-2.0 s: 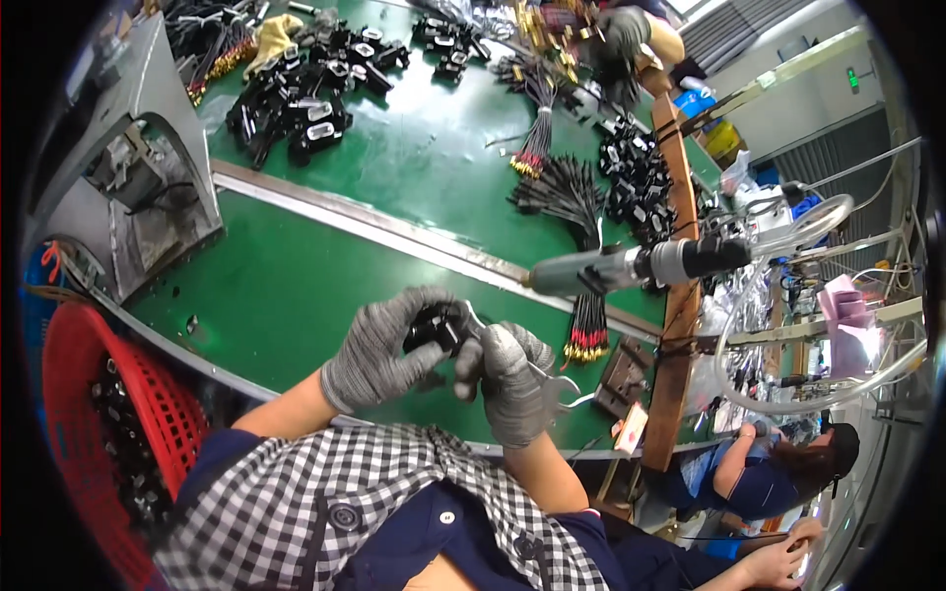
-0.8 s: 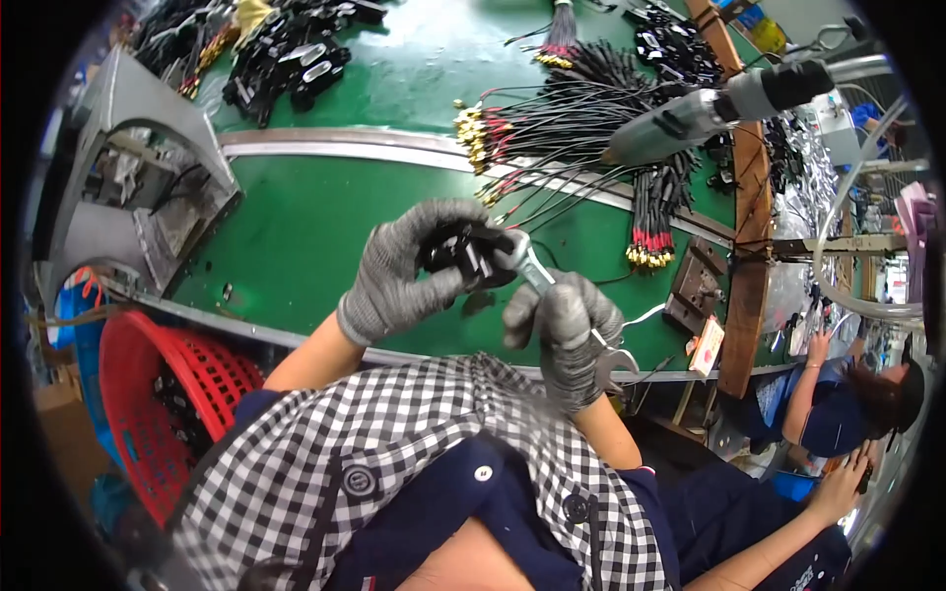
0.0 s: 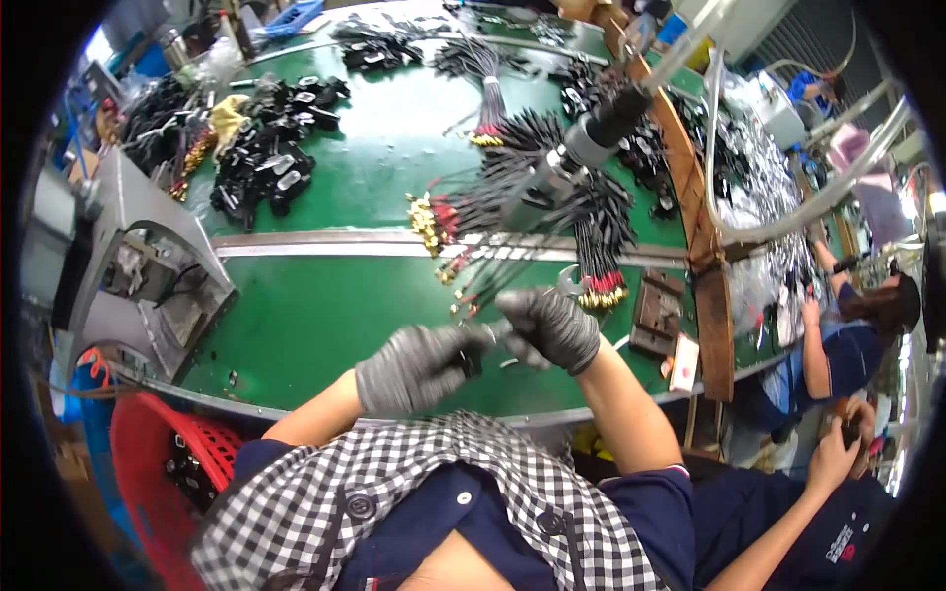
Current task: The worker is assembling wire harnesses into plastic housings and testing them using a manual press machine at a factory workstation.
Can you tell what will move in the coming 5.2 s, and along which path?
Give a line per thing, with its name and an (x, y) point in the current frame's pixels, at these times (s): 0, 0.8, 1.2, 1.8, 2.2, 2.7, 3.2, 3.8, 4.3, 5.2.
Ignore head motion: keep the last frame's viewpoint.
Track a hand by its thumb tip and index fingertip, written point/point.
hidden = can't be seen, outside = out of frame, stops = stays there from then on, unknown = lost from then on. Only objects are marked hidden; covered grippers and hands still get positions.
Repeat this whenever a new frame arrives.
silver open-end wrench: (535, 306) (529, 339) (504, 341) (502, 297) (580, 247) (532, 343) (511, 341) (527, 294) (584, 270) (541, 358)
black plastic housing with cable: (461, 352) (426, 299) (431, 311) (451, 355) (443, 341) (433, 300) (442, 303) (457, 351) (440, 351) (416, 331)
left hand: (466, 370)/(476, 333) (432, 309)/(428, 260) (450, 329)/(440, 274) (450, 372)/(478, 347) (445, 356)/(459, 315) (440, 310)/(433, 253) (444, 323)/(445, 268) (457, 365)/(484, 326) (440, 360)/(453, 335) (403, 325)/(415, 266)
right hand: (506, 292)/(507, 327) (521, 321)/(500, 320) (477, 325)/(464, 320) (483, 303)/(485, 318) (565, 237)/(545, 256) (516, 333)/(499, 319) (491, 337)/(478, 321) (500, 302)/(494, 325) (546, 284)/(539, 284) (465, 359)/(434, 350)

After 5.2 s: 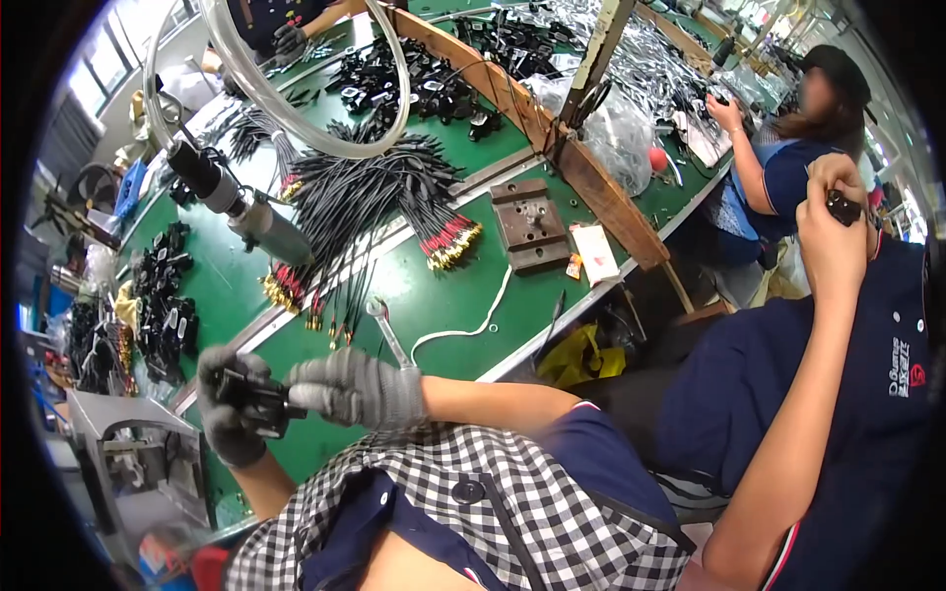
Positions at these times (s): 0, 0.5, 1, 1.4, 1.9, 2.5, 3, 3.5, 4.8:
black plastic housing with cable: (257, 400) (467, 104) hidden hidden hidden hidden hidden hidden hidden
black plastic housing: (483, 124) (483, 124) (483, 124) (468, 115) (488, 148) (276, 419) (272, 377) (314, 380) (277, 406)
left hand: (238, 403)/(236, 352) (303, 343)/(309, 328) (310, 360)/(314, 351) (332, 359)/(332, 351) (338, 355)/(341, 344) (248, 399)/(270, 399) (242, 360)/(259, 363) (285, 358)/(300, 356) (259, 388)/(283, 377)
right hand: (298, 402)/(292, 403) (487, 115)/(477, 115) (494, 65)/(503, 70) (469, 127)/(465, 122) (474, 143)/(472, 141) (394, 193)/(394, 197) (389, 152)/(385, 143) (326, 338)/(338, 330) (310, 383)/(288, 367)

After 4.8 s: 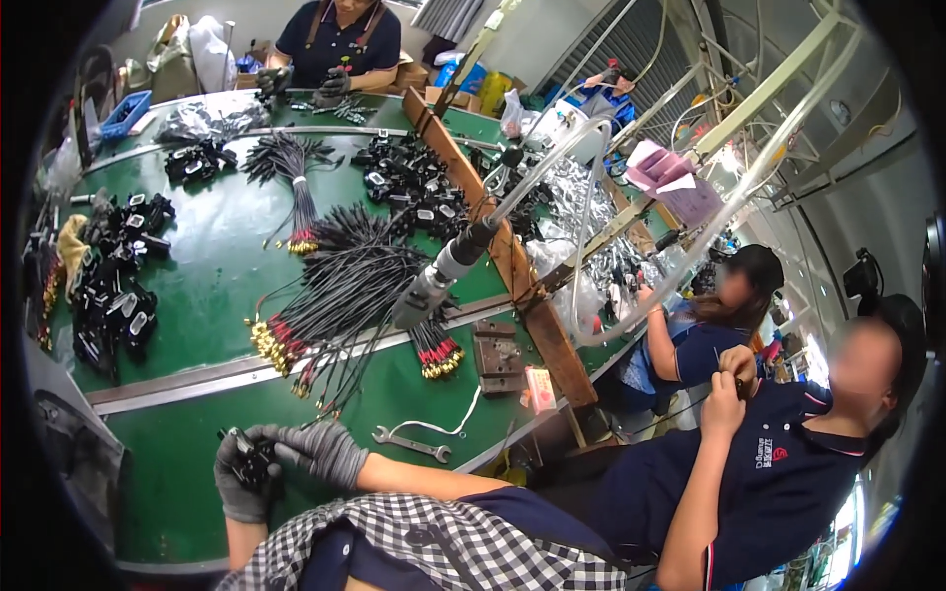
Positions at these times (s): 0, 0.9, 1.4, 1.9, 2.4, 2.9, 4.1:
black plastic housing: (251, 462) (226, 444) (230, 427) (233, 426) (278, 429) (259, 418) (284, 461)
black cable with brass terminals: hidden (307, 407) (291, 434) (280, 420) (308, 440) (304, 470) hidden
left hand: (229, 437)/(259, 434) (187, 411)/(233, 425) (206, 398)/(225, 399) (237, 412)/(229, 403) (258, 417)/(267, 395) (238, 406)/(240, 393) (258, 413)/(284, 426)
right hand: (287, 449)/(265, 425) (298, 420)/(286, 400) (294, 439)/(293, 425) (283, 426)/(276, 413) (288, 397)/(284, 391) (286, 445)/(307, 447) (291, 442)/(283, 434)

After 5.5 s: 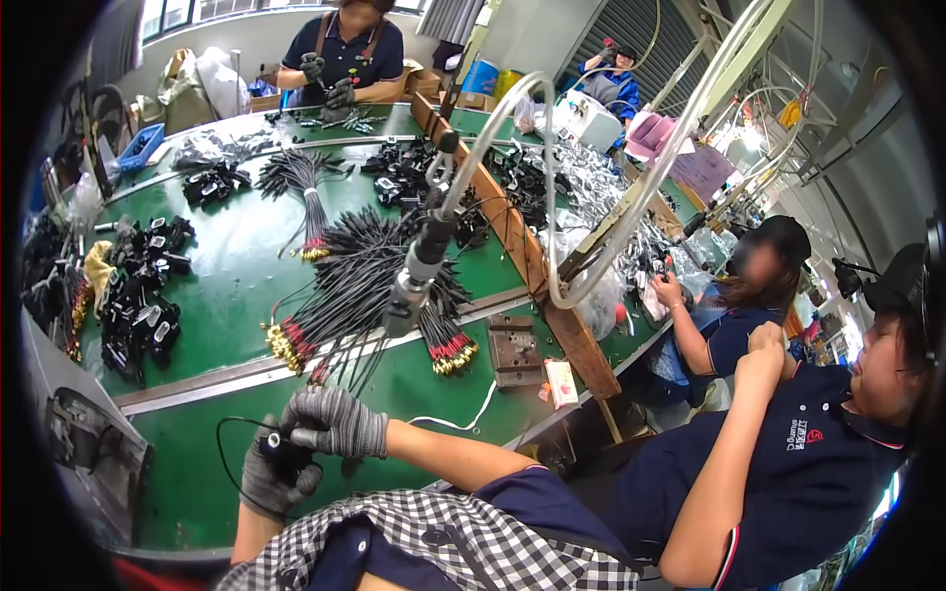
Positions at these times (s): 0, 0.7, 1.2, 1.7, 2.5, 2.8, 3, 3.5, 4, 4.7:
black plastic housing: (284, 449) (280, 441) (279, 443) (299, 441) (292, 421) (293, 441) (288, 420) (309, 422) (304, 432) (306, 438)
black cable with brass terminals: (222, 436) (224, 451) (225, 444) (278, 455) (357, 463) (367, 472) (357, 472) (373, 495) (359, 502) (357, 515)
left hand: (269, 417)/(304, 411) (258, 405)/(301, 400) (259, 403)/(303, 400) (275, 419)/(300, 413) (298, 413)/(284, 393) (297, 431)/(288, 406) (296, 412)/(286, 390) (302, 399)/(308, 383) (292, 409)/(308, 389) (322, 456)/(306, 400)
right hand: (298, 434)/(282, 420) (299, 432)/(286, 418) (303, 435)/(292, 425) (308, 433)/(301, 417) (311, 420)/(320, 408) (318, 446)/(331, 454) (304, 425)/(322, 413) (326, 420)/(313, 401) (335, 422)/(312, 411) (327, 427)/(329, 417)

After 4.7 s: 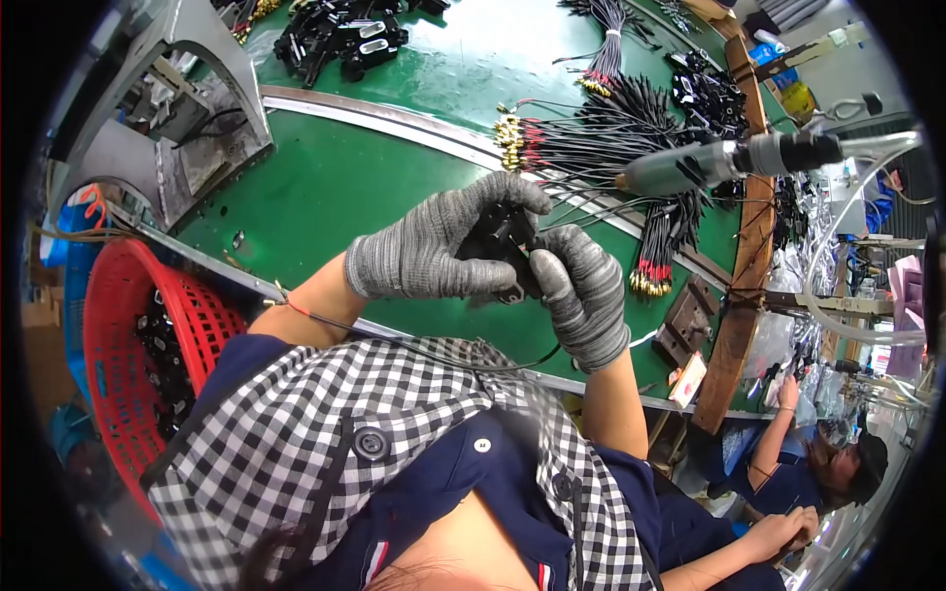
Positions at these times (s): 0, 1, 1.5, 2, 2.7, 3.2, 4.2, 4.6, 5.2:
black plastic housing: (500, 248) (495, 272) (483, 285) (488, 288) (488, 261) (478, 273) (468, 276) (470, 279) (484, 277)
black cable with brass terminals: (480, 368) (478, 378) (600, 273) (551, 337) (530, 271) (519, 313) (504, 343) (521, 353) (514, 365)
left hand: (512, 283)/(536, 211) (495, 308)/(540, 225) (491, 252)/(522, 249) (499, 244)/(542, 249) (496, 223)/(506, 217) (505, 242)/(505, 236) (494, 241)/(492, 241) (495, 236)/(493, 235) (516, 238)/(512, 236)
right hand: (532, 255)/(537, 245) (505, 278)/(511, 273) (512, 262)/(507, 246) (517, 280)/(511, 257) (540, 270)/(556, 254) (494, 269)/(504, 261) (495, 259)/(482, 276) (501, 255)/(482, 282) (503, 260)/(497, 283)

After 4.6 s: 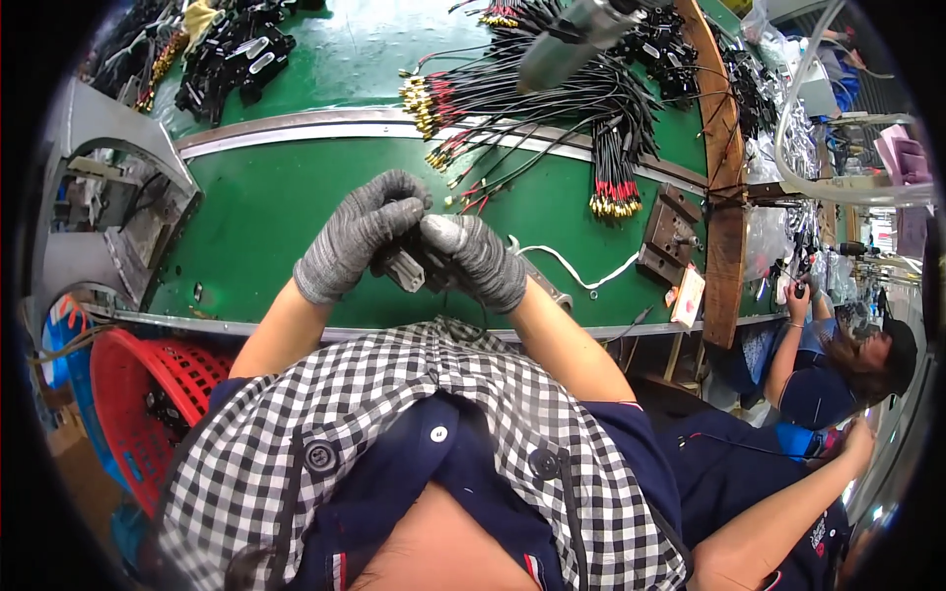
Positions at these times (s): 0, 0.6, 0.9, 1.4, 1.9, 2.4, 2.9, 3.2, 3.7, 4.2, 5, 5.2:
black plastic housing: (405, 257) (417, 251) (419, 255) (422, 251) (428, 260) (426, 270) (427, 271) (430, 267) (429, 249) (410, 236) (408, 240) (418, 241)
black cable with brass terminals: (480, 318) (477, 333) (488, 338) (468, 353) (492, 344) (540, 327) (540, 350) (557, 369) (594, 347) (534, 348) (562, 340) (585, 325)
left hand: (413, 206)/(417, 204) (434, 201)/(436, 200) (433, 207)/(437, 202) (440, 202)/(444, 199) (443, 210)/(447, 211) (445, 219)/(451, 214) (450, 221)/(455, 213) (445, 219)/(446, 215) (439, 206)/(443, 207) (419, 218)/(419, 195) (422, 215)/(418, 204) (424, 212)/(420, 204)
right hand: (426, 224)/(420, 256) (431, 227)/(437, 252) (433, 233)/(431, 253) (442, 219)/(443, 248) (443, 231)/(438, 260) (442, 238)/(429, 261) (445, 243)/(447, 273) (440, 247)/(460, 251) (437, 257)/(430, 245) (423, 234)/(441, 233) (411, 226)/(410, 246) (415, 230)/(423, 245)

